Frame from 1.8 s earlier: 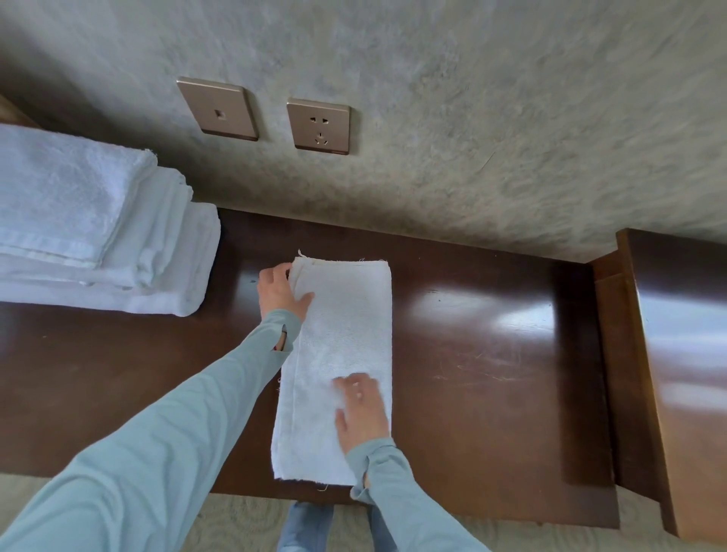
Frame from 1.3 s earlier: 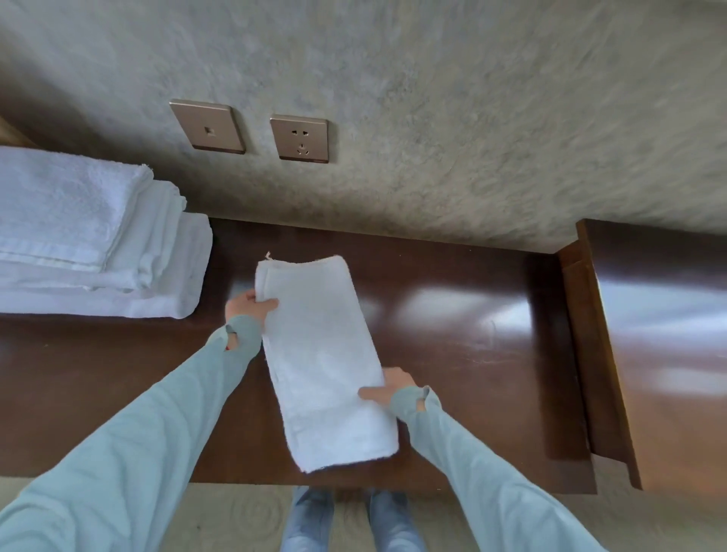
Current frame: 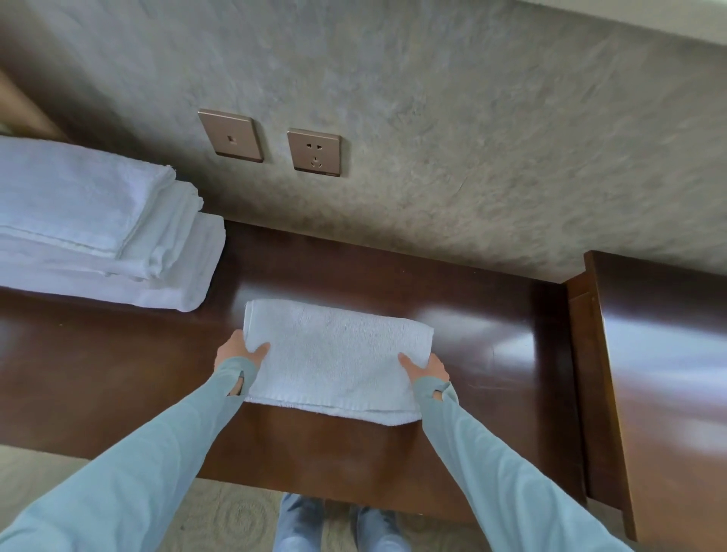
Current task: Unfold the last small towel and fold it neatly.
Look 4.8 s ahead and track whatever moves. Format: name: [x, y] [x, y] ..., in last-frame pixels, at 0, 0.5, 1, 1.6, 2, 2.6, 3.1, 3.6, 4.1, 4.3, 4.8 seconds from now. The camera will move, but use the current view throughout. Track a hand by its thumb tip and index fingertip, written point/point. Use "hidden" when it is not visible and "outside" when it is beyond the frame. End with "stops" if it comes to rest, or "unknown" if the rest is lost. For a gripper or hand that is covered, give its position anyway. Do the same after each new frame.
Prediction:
small white folded towel: [336, 361] [295, 298] [48, 183] [29, 183] [27, 182] [32, 191] [23, 193] outside outside outside outside
left hand: [267, 342]/[247, 342] [185, 267]/[168, 260] outside outside outside outside outside outside outside outside outside
right hand: [400, 353]/[422, 357] [378, 277]/[388, 270] [180, 178]/[212, 171] [132, 189]/[165, 188] [132, 191]/[174, 183] [134, 204]/[159, 173] [65, 227]/[71, 201] outside outside [62, 187]/[130, 164] [94, 186]/[150, 228]

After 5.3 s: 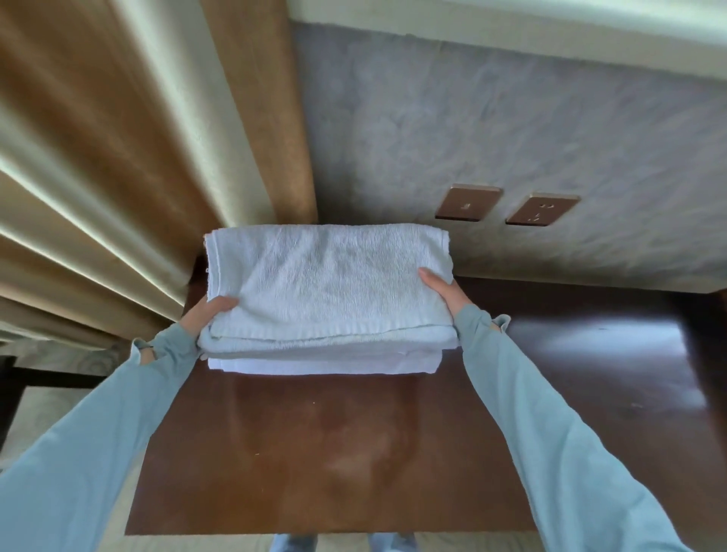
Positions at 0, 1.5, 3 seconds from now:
left hand: [241, 301]/[245, 308] [289, 346]/[306, 289] [267, 254]/[226, 227]
right hand: [410, 269]/[417, 269] [375, 345]/[354, 305] [390, 348]/[389, 348]

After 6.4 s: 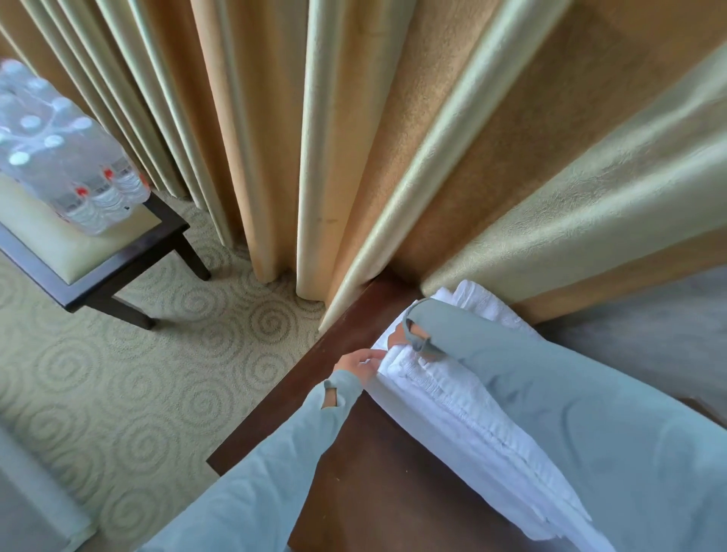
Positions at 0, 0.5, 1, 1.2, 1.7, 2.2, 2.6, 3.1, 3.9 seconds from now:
small white folded towel: hidden hidden [507, 410] [496, 400] [534, 408] stops
left hand: [374, 359]/[385, 354] [379, 356]/[376, 357] [377, 357]/[373, 370] [374, 352]/[375, 351] [423, 362]/[407, 328] [372, 353]/[390, 334] [381, 347]/[388, 343] [393, 334]/[401, 331] [533, 438]/[536, 404]

